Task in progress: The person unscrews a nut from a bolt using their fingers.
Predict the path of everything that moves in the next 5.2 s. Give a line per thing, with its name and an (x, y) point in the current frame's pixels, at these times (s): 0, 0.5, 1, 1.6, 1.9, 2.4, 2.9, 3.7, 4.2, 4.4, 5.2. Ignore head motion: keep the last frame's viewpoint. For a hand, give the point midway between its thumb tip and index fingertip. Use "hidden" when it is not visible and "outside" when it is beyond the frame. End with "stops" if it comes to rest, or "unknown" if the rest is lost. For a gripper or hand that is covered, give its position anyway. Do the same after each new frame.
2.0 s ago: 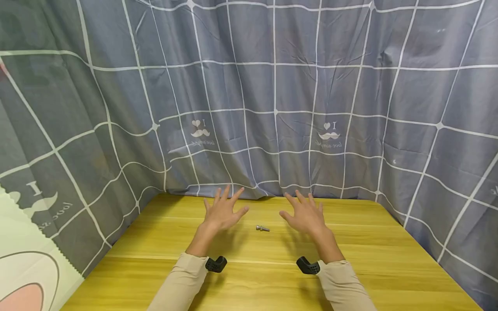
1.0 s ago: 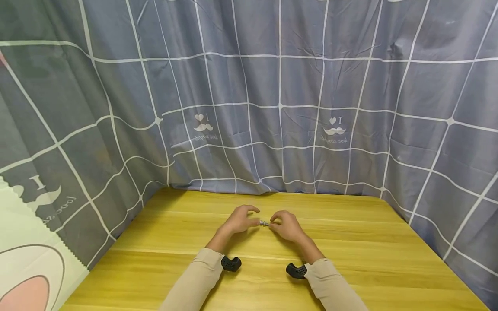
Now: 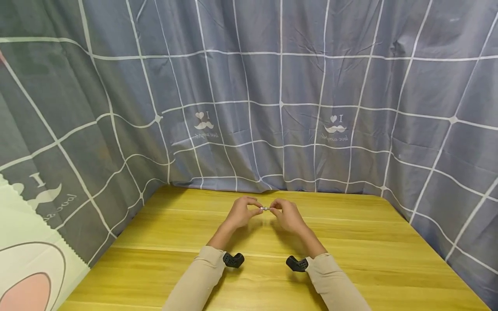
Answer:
silver metal bolt: (265, 209) (269, 194) stops
small silver hex nut: (264, 209) (267, 194) (269, 189) stops
left hand: (261, 210) (264, 195) stops
right hand: (268, 210) (271, 196) (272, 190) (267, 190) stops

